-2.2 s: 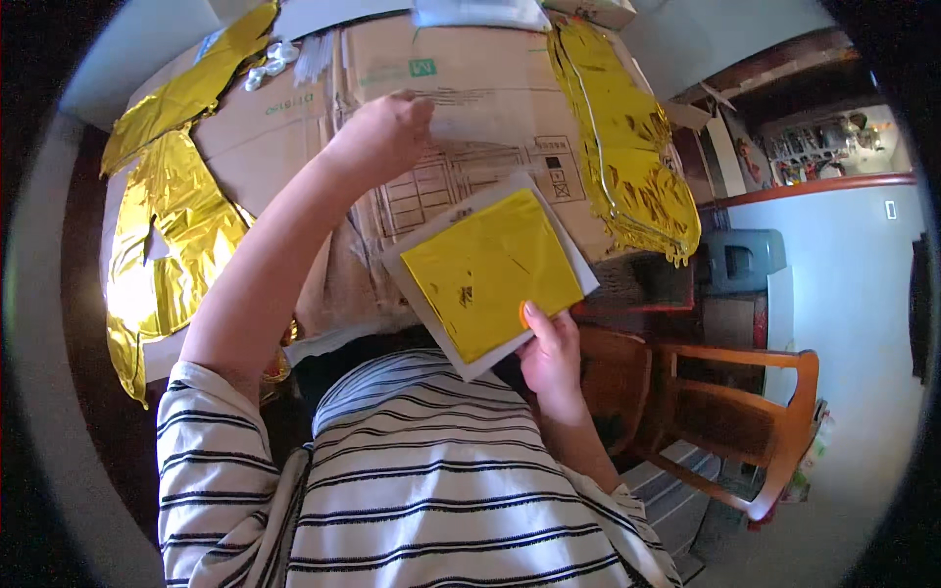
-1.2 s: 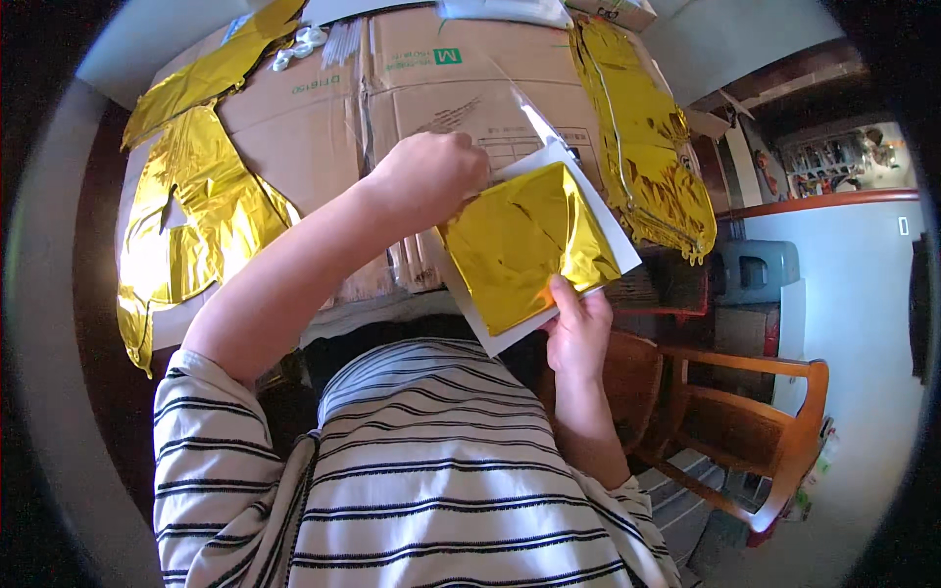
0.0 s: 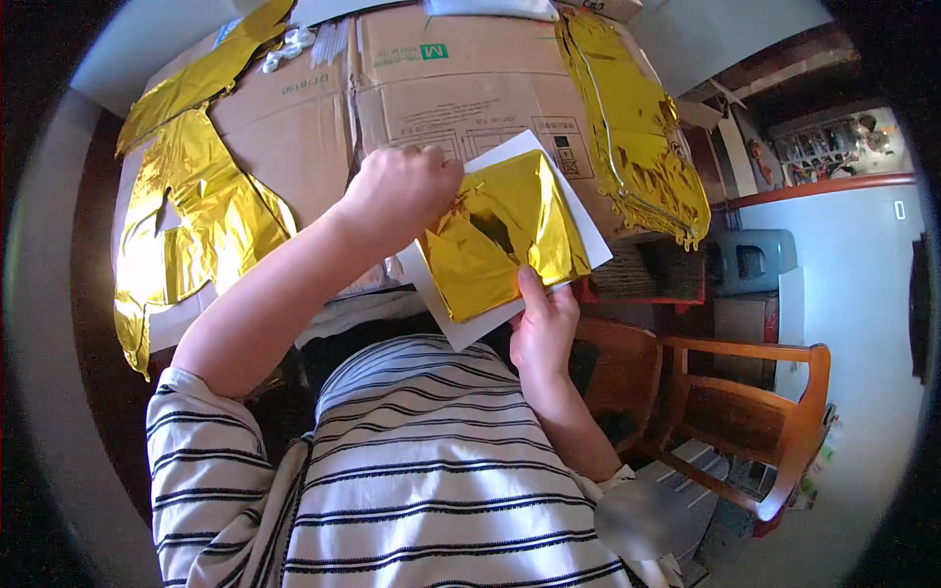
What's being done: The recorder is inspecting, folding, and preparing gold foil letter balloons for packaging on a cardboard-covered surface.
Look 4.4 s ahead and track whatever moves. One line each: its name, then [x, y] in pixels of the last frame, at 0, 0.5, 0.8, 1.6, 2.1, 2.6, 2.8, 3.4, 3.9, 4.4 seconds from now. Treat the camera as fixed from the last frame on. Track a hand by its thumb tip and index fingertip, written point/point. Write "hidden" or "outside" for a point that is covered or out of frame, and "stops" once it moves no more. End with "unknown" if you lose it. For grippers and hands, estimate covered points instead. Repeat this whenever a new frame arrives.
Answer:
folded gold foil balloon on white backing card: [504, 235] [500, 231] [504, 228] [512, 235] [496, 217] [495, 215] [491, 219] [468, 197] [457, 207] [444, 167]
clear plastic bag with warning text: [463, 135] [468, 132] [475, 127] [480, 126] [469, 118] [466, 117] [460, 119] [444, 109] [441, 111] [443, 95]
left hand: [438, 199]/[435, 180] [431, 158]/[437, 154] [442, 157]/[441, 151] [437, 160]/[441, 154] [450, 164]/[457, 143] [444, 203]/[445, 180] [441, 224]/[466, 187] [438, 198]/[446, 181] [381, 154]/[342, 126] [376, 155]/[333, 97]
right hand: [526, 268]/[529, 251] [530, 265]/[528, 255] [532, 264]/[533, 250] [538, 275]/[538, 266] [513, 249]/[512, 238] [511, 247]/[514, 232] [506, 248]/[501, 243] [506, 252]/[495, 258] [505, 275]/[496, 275] [525, 259]/[532, 278]

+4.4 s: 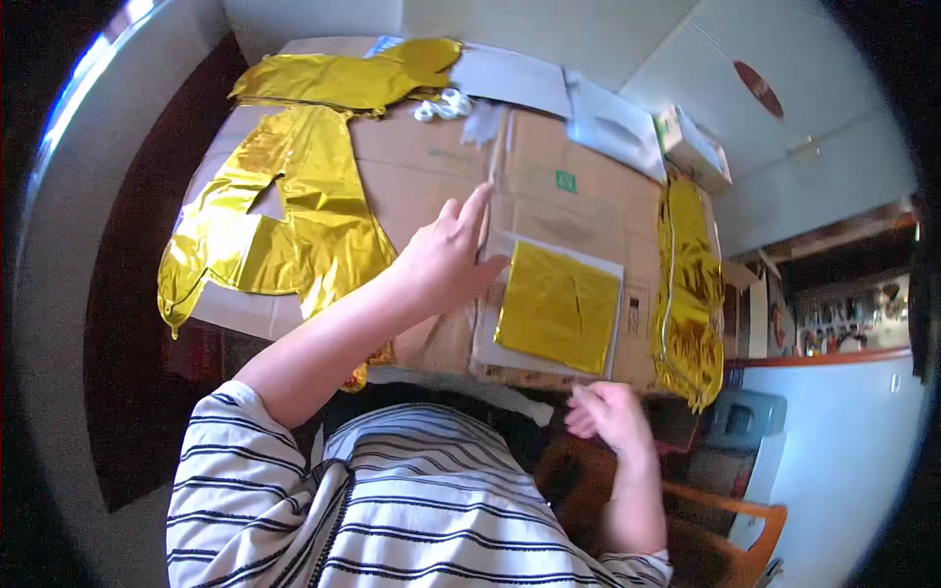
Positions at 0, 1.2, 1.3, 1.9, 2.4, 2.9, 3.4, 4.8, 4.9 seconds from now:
small white ribbon roll: hidden [615, 259] [663, 340] [582, 383] [563, 343] hidden hidden hidden hidden
left hand: [500, 264]/[481, 190] [465, 462]/[486, 438] [507, 377]/[521, 353] [494, 349]/[507, 331] [504, 332]/[508, 323] [502, 329]/[510, 322] [499, 334]/[509, 323] [537, 352]/[558, 295] [535, 360]/[553, 302]
right hand: [574, 389]/[571, 405] [632, 264]/[620, 258] [674, 348]/[668, 344] [585, 394]/[592, 390] [566, 357]/[568, 347] [546, 362]/[553, 341] [554, 366]/[571, 349] [591, 362]/[616, 338] [585, 387]/[619, 363]

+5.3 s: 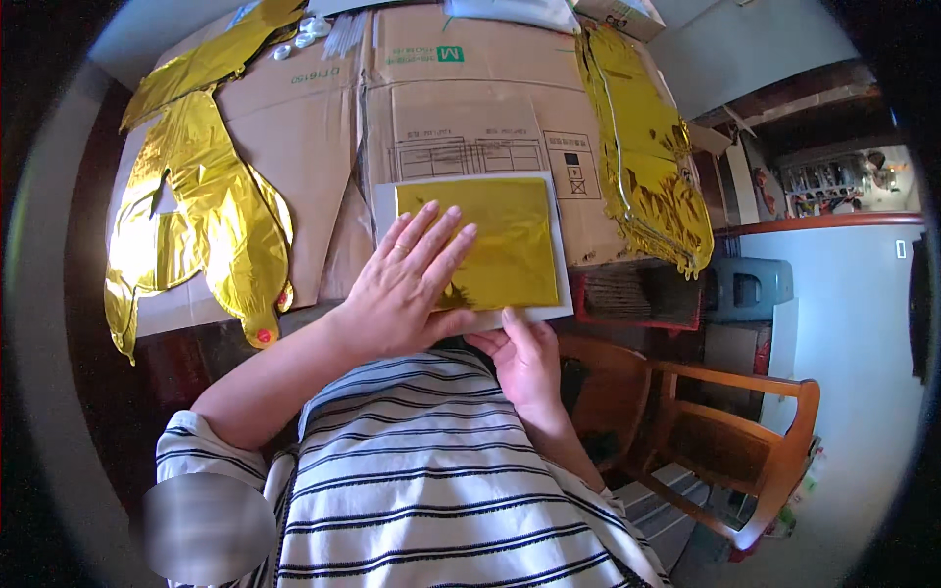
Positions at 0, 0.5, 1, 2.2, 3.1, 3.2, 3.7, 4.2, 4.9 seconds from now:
folded gold foil balloon on white backing card: [476, 244] [480, 258] [431, 356] [409, 331] [404, 323] [406, 326] [419, 304] [421, 323] [434, 340]
clear plastic bag with warning text: [465, 144] [463, 151] [432, 248] [408, 309] [403, 299] [405, 304] [418, 295] [420, 318] [432, 334]
left hand: [469, 318]/[469, 228] [361, 219]/[350, 197] [380, 324]/[376, 287] [364, 378]/[303, 285] [360, 379]/[350, 327] [350, 370]/[341, 329] [373, 353]/[380, 330] [342, 349]/[350, 326] [361, 396]/[341, 322]
right hand: [513, 306]/[494, 296] [519, 326]/[506, 311] [541, 338]/[508, 306] [482, 370]/[483, 345] [482, 370]/[482, 334] [482, 371]/[483, 335] [489, 346]/[487, 313] [496, 352]/[489, 322] [506, 396]/[494, 385]

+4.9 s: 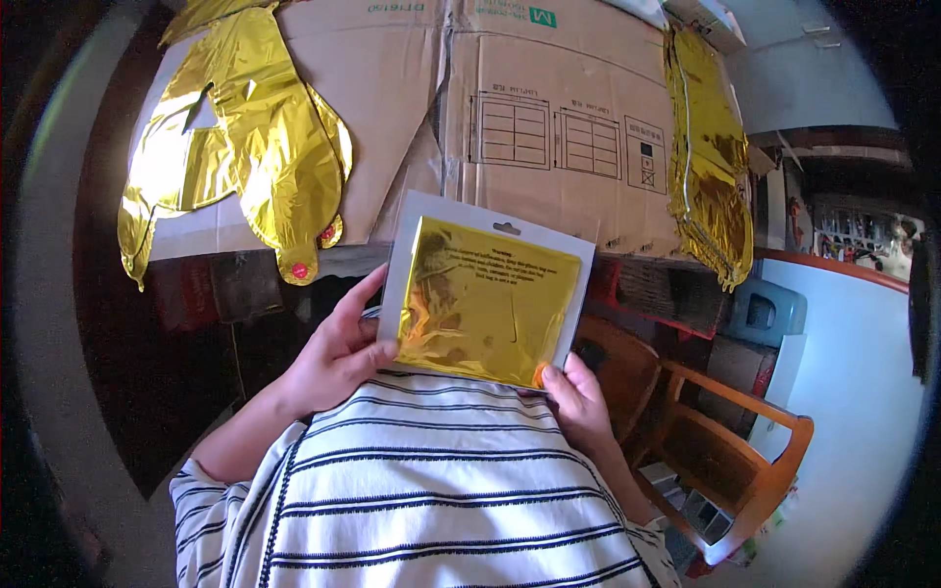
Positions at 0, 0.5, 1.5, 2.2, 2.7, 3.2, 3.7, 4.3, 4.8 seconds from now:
folded gold foil balloon on white backing card: [488, 301] [501, 240] [506, 198] [511, 198] [511, 211] [520, 211] [529, 202] [522, 190] [529, 185]
clear plastic bag with warning text: [490, 295] [501, 235] [506, 196] [511, 198] [510, 211] [520, 211] [529, 202] [520, 193] [529, 187]
left hand: [399, 349]/[385, 266] [408, 320]/[388, 221] [415, 272]/[400, 207] [431, 280]/[413, 205] [523, 188]/[526, 113] [499, 132]/[495, 93] [485, 138]/[495, 110] [455, 260]/[479, 204] [466, 249]/[470, 233]
right hand: [541, 369]/[529, 356] [567, 333]/[564, 298] [555, 284]/[557, 265] [536, 282]/[533, 265] [509, 285]/[505, 275] [522, 284]/[518, 270] [525, 274]/[523, 262] [580, 295]/[597, 295] [508, 289]/[525, 252]

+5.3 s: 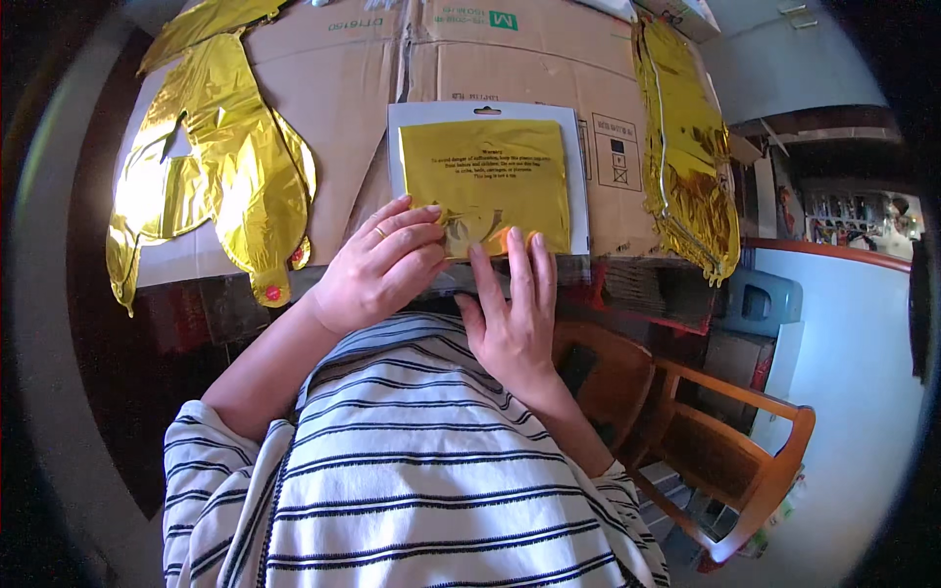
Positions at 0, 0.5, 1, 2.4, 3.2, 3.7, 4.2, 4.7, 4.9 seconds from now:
folded gold foil balloon on white backing card: [485, 188] [489, 189] [482, 186] [480, 168] [483, 167] [478, 163] [485, 166] [483, 151] [482, 157]
clear plastic bag with warning text: [487, 191] [490, 191] [484, 187] [482, 169] [484, 169] [480, 166] [487, 169] [486, 155] [485, 160]
thin translucent straw: hidden hidden hidden [582, 259] [575, 205] [562, 177] [568, 184] [564, 169] [564, 176]
left hand: [436, 265]/[439, 247] [435, 268]/[441, 250] [422, 270]/[433, 256] [499, 241]/[508, 220] [494, 246]/[506, 230] [489, 247]/[504, 225] [514, 253]/[536, 235] [517, 235]/[547, 222] [523, 247]/[548, 234]
right hand: [463, 298]/[477, 244] [474, 302]/[491, 256] [550, 257]/[552, 238] [597, 278]/[607, 271] [578, 234]/[587, 226] [568, 225]/[569, 196] [579, 261]/[586, 245] stops

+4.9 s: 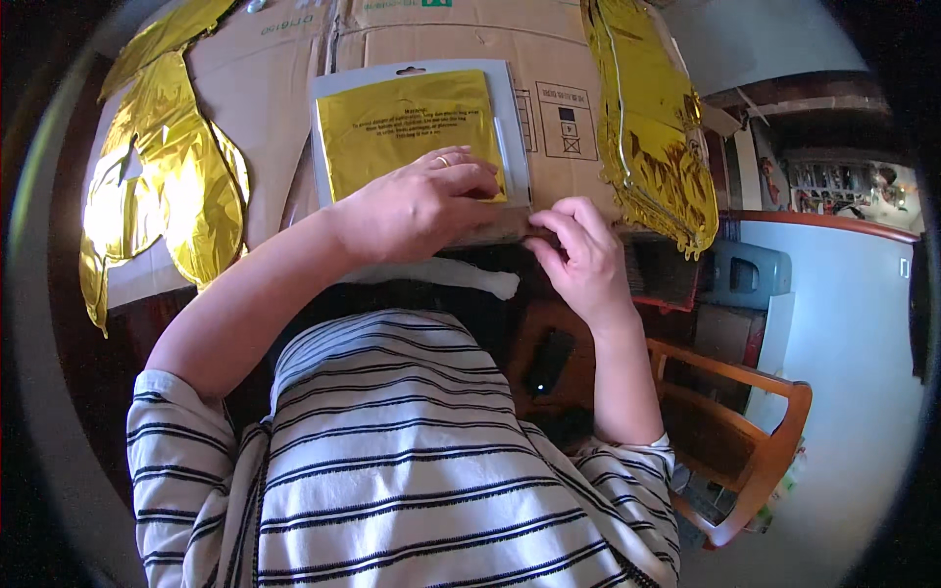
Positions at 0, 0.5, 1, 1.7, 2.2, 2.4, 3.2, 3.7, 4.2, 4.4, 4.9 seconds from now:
folded gold foil balloon on white backing card: [412, 140] [410, 145] [409, 151] [409, 151] [406, 154] [408, 153] [415, 151] [422, 204] [479, 199] [515, 109] [483, 125]
clear plastic bag with warning text: [418, 143] [416, 148] [415, 153] [415, 153] [413, 153] [415, 153] [421, 148] [427, 199] [484, 191] [520, 97] [488, 119]
thin translucent straw: [503, 148] [502, 153] [502, 156] [502, 156] [500, 155] [500, 158] [509, 160] [509, 238] [579, 249] hidden hidden
thin adhesive liner strip: hidden [523, 232] [491, 272] [254, 354] hidden hidden hidden hidden hidden hidden hidden
left hand: [465, 230]/[491, 213] [467, 235]/[486, 220] [450, 262]/[481, 238] [241, 380]/[218, 391] [350, 282]/[352, 251] [343, 261]/[339, 243] [303, 217]/[298, 163] [426, 282]/[471, 230] [316, 275]/[326, 146] [299, 187]/[343, 75] [364, 141]/[381, 93]
right hand: [530, 244]/[541, 220] [530, 235]/[535, 233] [500, 294]/[510, 288] [492, 289]/[503, 213] [517, 244]/[508, 205] [514, 245]/[510, 209] [512, 204]/[549, 191] [510, 270]/[513, 265] [533, 288]/[521, 287] [562, 205]/[553, 197] [608, 165]/[623, 118]

